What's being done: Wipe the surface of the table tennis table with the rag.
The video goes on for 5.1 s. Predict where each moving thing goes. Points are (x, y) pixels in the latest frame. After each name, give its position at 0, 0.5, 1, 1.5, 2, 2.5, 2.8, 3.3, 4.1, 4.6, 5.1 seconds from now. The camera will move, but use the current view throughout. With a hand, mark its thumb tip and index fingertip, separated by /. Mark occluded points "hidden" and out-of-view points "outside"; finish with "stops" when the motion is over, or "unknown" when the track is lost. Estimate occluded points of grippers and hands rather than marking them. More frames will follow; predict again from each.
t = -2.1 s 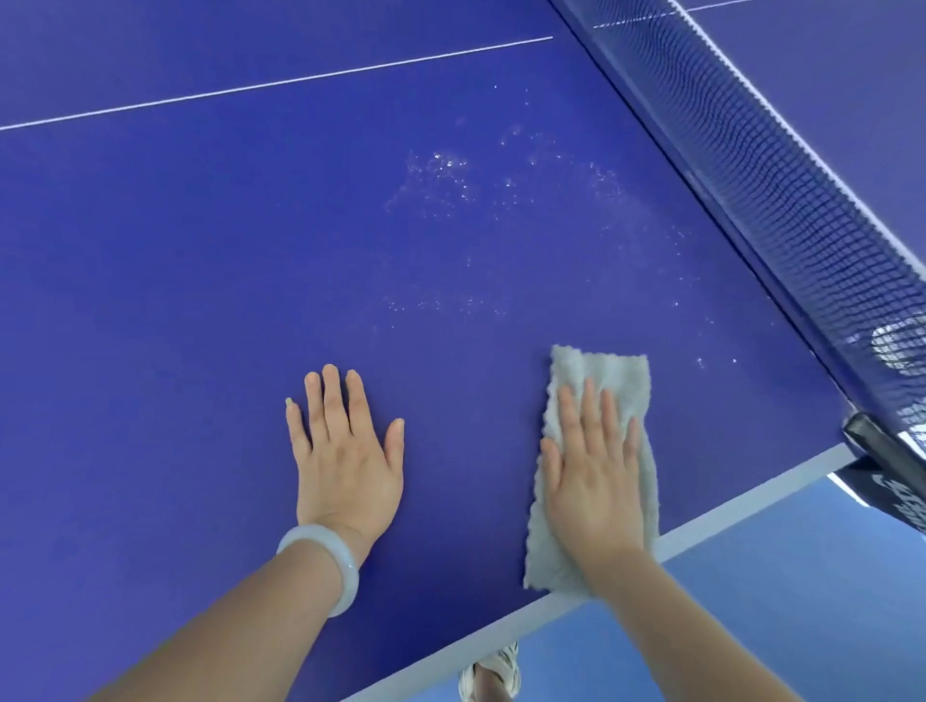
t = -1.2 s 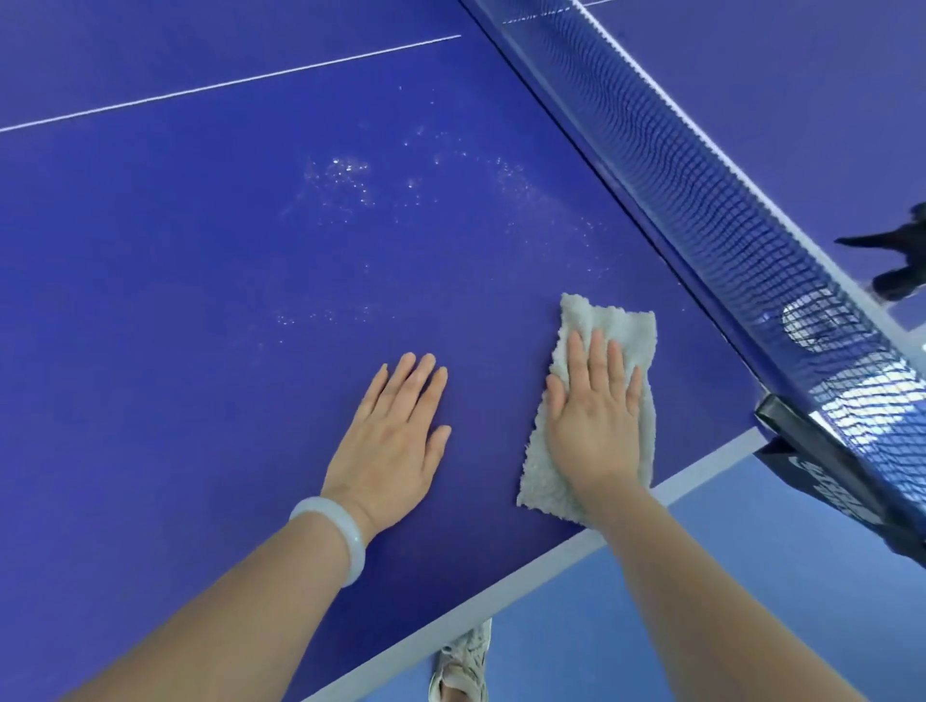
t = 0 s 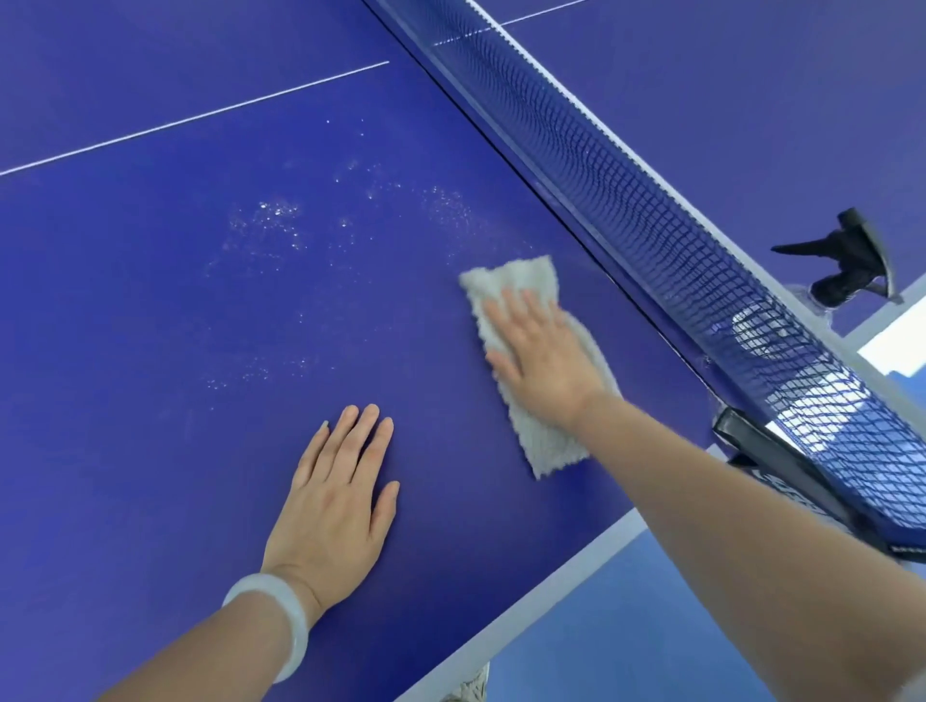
grey rag: (537, 365) (530, 367) (513, 310) (573, 319) (503, 289) (458, 264) (493, 186) (460, 214) (424, 125) (389, 130) (388, 146)
left hand: (388, 480)/(381, 426) (390, 477)/(381, 424) (392, 479)/(383, 426) (396, 342)/(368, 297) (398, 335)/(366, 311) (400, 334)/(366, 308) (402, 330)/(368, 302) (252, 259)/(220, 254) (206, 267)/(142, 256) (203, 257)/(143, 252) (203, 256)/(140, 252)
right hand: (499, 342)/(501, 293) (489, 344)/(495, 296) (478, 286)/(494, 249) (538, 291)/(563, 251) (466, 283)/(449, 244) (422, 261)/(396, 228) (461, 170)/(465, 140) (425, 204)/(412, 167) (396, 101)/(399, 78) (356, 112)/(333, 89) (352, 128)/(317, 98)

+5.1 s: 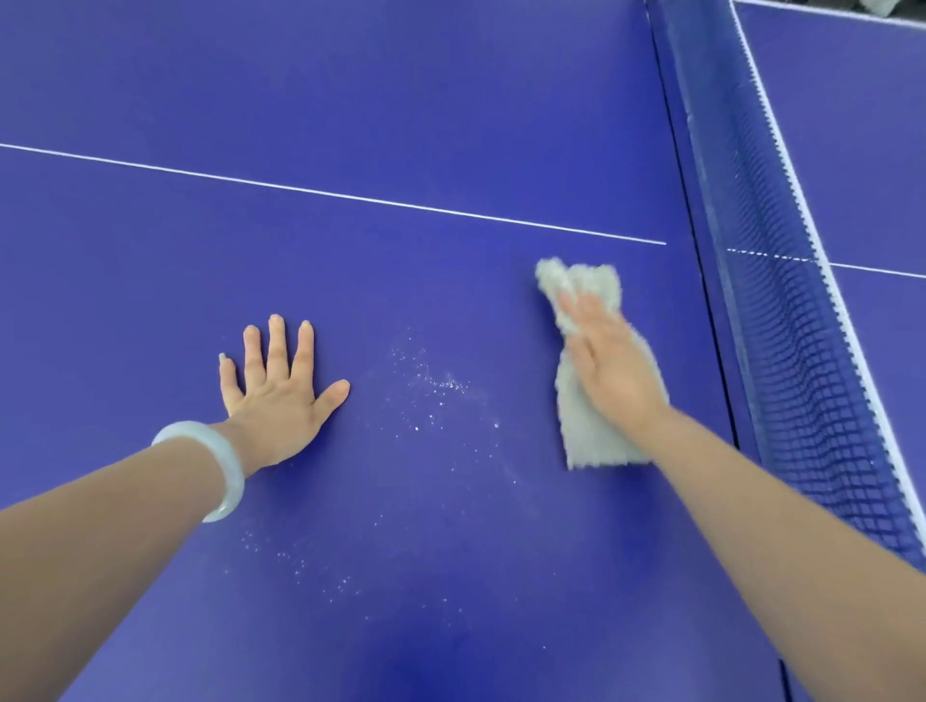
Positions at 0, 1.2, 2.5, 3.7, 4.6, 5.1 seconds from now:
grey rag: (603, 369) (593, 440) (643, 590) outside outside (546, 582)
left hand: (342, 380)/(303, 325) (340, 381)/(303, 328) (342, 376)/(307, 325) (197, 530)/(192, 461) (193, 534)/(188, 463) (170, 438)/(162, 386)
right hand: (577, 326)/(561, 279) (563, 409)/(555, 351) (619, 543)/(636, 484) (447, 701)/(479, 623) outside (546, 531)/(585, 490)

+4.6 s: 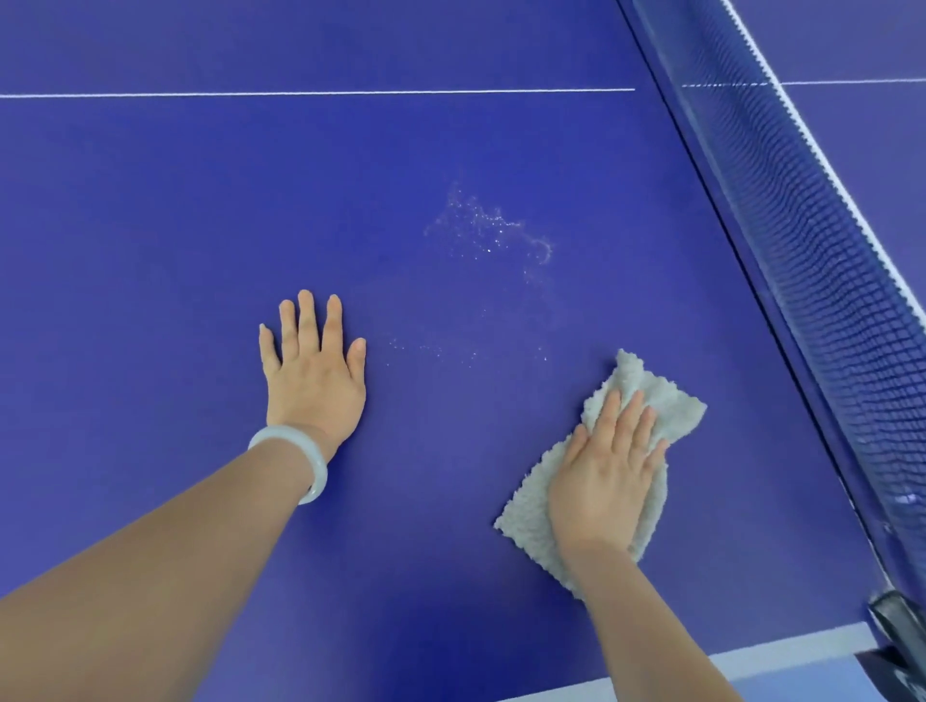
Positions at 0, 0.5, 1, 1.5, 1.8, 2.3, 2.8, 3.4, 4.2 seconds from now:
grey rag: (600, 475) (609, 330) (557, 224) (510, 179) (481, 279) (529, 251) (550, 306) (456, 261) (437, 156)
left hand: (351, 341)/(324, 300) (300, 288)/(275, 255) (303, 285)/(277, 256) (304, 280)/(279, 254) (301, 283)/(277, 257) (299, 282)/(274, 255) (288, 299)/(270, 269) (274, 325)/(253, 292) (271, 324)/(252, 288)
right hand: (594, 432)/(629, 393) (604, 290)/(623, 260) (541, 184)/(530, 151) (485, 145)/(466, 118) (451, 272)/(413, 268) (504, 239)/(468, 222) (531, 272)/(527, 229) (431, 249)/(392, 235) (407, 137)/(377, 123)

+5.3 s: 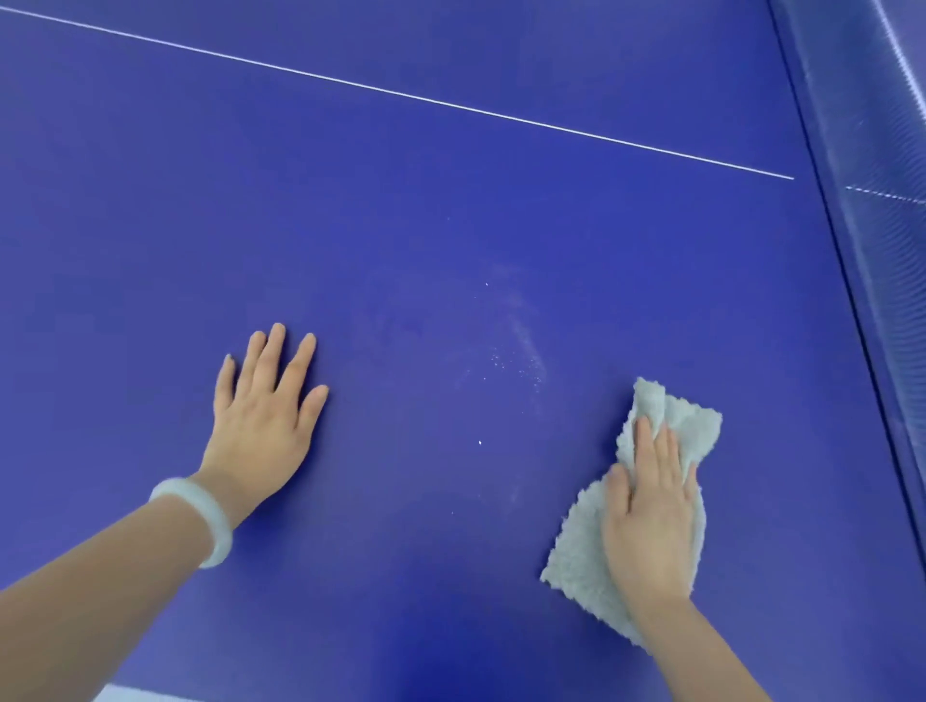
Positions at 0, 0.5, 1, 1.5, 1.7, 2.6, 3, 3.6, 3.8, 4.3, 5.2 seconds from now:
grey rag: (638, 512) (551, 358) (538, 294) (519, 281) (472, 341) (661, 542) (459, 638) (447, 568) (525, 440) (436, 546) (241, 683)
left hand: (315, 384)/(302, 345) (315, 395)/(300, 350) (314, 396)/(300, 350) (313, 394)/(300, 348) (314, 393)/(298, 347) (287, 491)/(286, 439) (294, 525)/(283, 463) (291, 528)/(281, 462) (291, 529)/(282, 461) (159, 535)/(166, 475) (108, 530)/(98, 464)
right hand: (624, 471)/(647, 418) (529, 319)/(552, 281) (524, 257)/(518, 231) (499, 249)/(481, 224) (439, 326)/(414, 295) (634, 493)/(610, 457) (441, 592)/(433, 530) (426, 524)/(405, 476) (516, 398)/(515, 354) (383, 520)/(380, 447) (189, 683)/(212, 591)

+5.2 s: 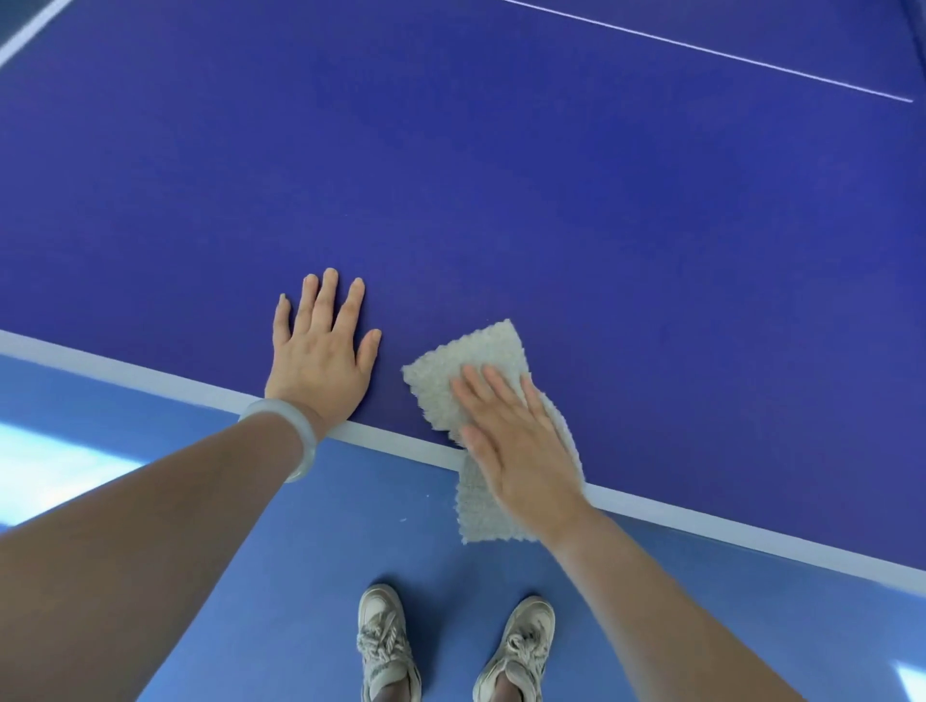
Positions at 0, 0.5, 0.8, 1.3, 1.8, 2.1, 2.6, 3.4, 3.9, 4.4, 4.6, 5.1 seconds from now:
grey rag: (498, 431) (457, 433) (577, 370) (507, 395) (476, 393) (365, 365) (339, 252) (170, 348) (328, 400) (410, 639) outside outside
left hand: (369, 329)/(349, 284) (365, 326)/(351, 283) (276, 311)/(259, 271) (272, 313)/(259, 273) (262, 312)/(259, 272) (261, 311)/(257, 270) (73, 265)/(51, 231) (64, 266)/(53, 229) (106, 365)/(73, 317) (273, 544)/(233, 579) (339, 680)/(397, 586) outside
right hand: (469, 420)/(459, 375) (415, 439)/(433, 382) (541, 334)/(578, 300) (470, 390)/(476, 337) (431, 389)/(450, 339) (323, 335)/(348, 285) (300, 218)/(326, 182) (112, 365)/(142, 304) (324, 454)/(303, 375) (410, 628)/(409, 587) outside/(473, 682) outside

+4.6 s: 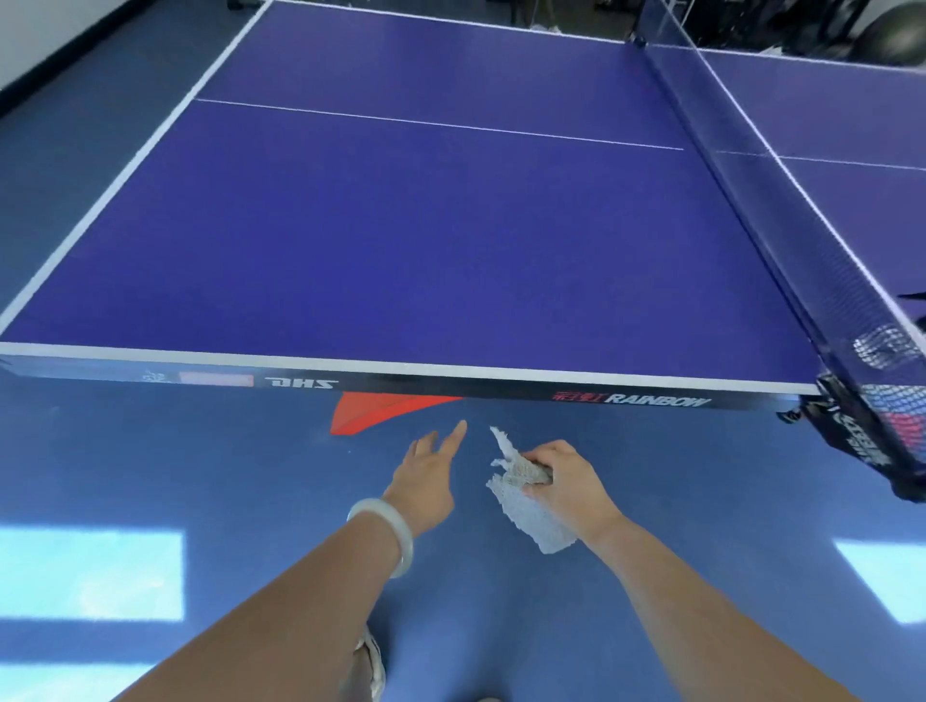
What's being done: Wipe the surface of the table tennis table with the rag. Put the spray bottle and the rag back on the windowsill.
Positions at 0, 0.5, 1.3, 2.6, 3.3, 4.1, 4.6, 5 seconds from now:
grey rag: (528, 495) (643, 540) (828, 549) outside outside outside outside outside
clear spray bottle with black trigger: (894, 340) (894, 340) (894, 340) (894, 340) (894, 340) (894, 337) outside outside
left hand: (439, 485)/(459, 432) (648, 509)/(640, 523) (824, 528)/(825, 525) outside outside outside/(887, 318) outside outside
right hand: (524, 487)/(516, 465) (630, 541)/(632, 506) (839, 561)/(848, 595) outside outside outside outside outside

